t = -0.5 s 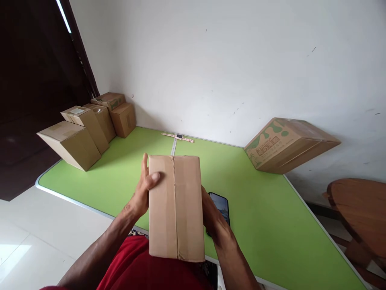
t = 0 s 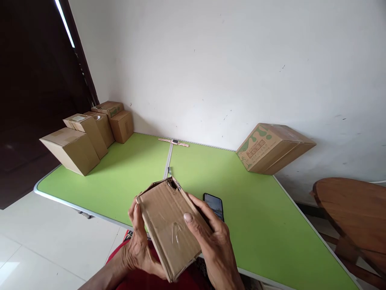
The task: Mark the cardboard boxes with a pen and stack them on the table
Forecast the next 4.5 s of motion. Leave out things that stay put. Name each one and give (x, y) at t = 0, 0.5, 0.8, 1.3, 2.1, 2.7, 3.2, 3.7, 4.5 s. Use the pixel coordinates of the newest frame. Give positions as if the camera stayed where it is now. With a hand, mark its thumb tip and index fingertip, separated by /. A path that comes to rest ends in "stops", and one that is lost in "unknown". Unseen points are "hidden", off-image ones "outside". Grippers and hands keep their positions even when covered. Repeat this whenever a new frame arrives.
taped cardboard box with torn corner: (172, 227) (155, 263) (153, 257) (157, 258) (152, 247) (152, 261) (154, 259) (153, 259) (153, 248)
black and clear pen: (170, 172) (170, 172) (170, 172) (170, 172) (171, 177) (205, 240) (192, 240) (252, 242) (193, 191)
left hand: (173, 282)/(136, 198) (159, 232)/(163, 213) (161, 221)/(158, 225) (168, 227)/(169, 226) (159, 224)/(161, 216) (152, 231)/(157, 217) (156, 233)/(162, 218) (154, 232)/(159, 221) (155, 233)/(156, 222)
right hand: (188, 211)/(183, 196) (176, 236)/(174, 228) (172, 231)/(170, 234) (183, 235)/(183, 251) (168, 186)/(172, 188) (209, 243)/(204, 236) (185, 235)/(177, 232) (229, 218)/(218, 222) (200, 209)/(212, 210)

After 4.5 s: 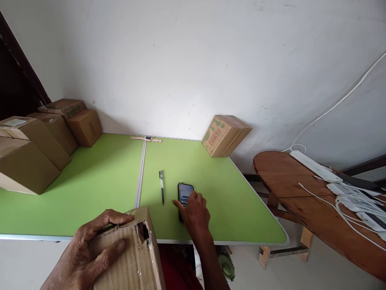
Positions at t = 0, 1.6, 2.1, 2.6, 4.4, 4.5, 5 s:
taped cardboard box with torn corner: (127, 258) (123, 267) (125, 272) (130, 267) hidden (80, 214) (18, 227)
black smartphone: (186, 200) hidden hidden (199, 223) (180, 188) stops

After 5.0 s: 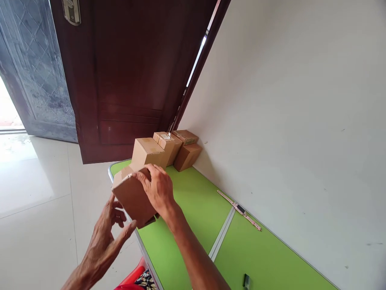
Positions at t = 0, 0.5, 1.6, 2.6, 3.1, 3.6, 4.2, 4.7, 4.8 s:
taped cardboard box with torn corner: (136, 196) (125, 161) stops
left hand: (133, 215)/(122, 193) (136, 183)/(116, 163) outside outside outside/(320, 289) outside/(210, 226) (202, 245)/(194, 228) (213, 254)/(201, 206) (233, 284)/(223, 216)
right hand: (133, 170)/(140, 170) (149, 159)/(153, 154) outside outside unknown

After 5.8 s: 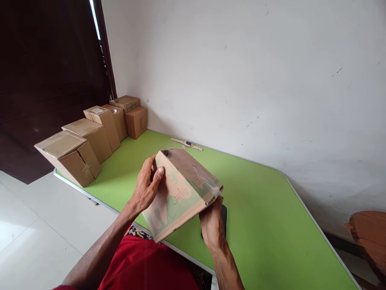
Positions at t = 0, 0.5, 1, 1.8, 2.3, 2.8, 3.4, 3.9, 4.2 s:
cardboard box with green coconut print: (180, 192) (173, 194) (178, 200) (187, 187) (185, 178) (189, 189) (194, 192) (195, 192) hidden
black and clear pen: hidden hidden hidden hidden hidden (249, 191) (235, 195) (274, 185) (210, 168)
left hand: (161, 165)/(162, 160) (167, 171)/(169, 156) (175, 175)/(174, 152) (180, 167)/(178, 151) (180, 159)/(179, 146) (187, 177)/(183, 152) (191, 180)/(187, 156) (191, 181)/(186, 156) unknown
right hand: (217, 198)/(202, 181) (174, 222)/(191, 200) (178, 167)/(189, 163) (211, 158)/(213, 154) unknown

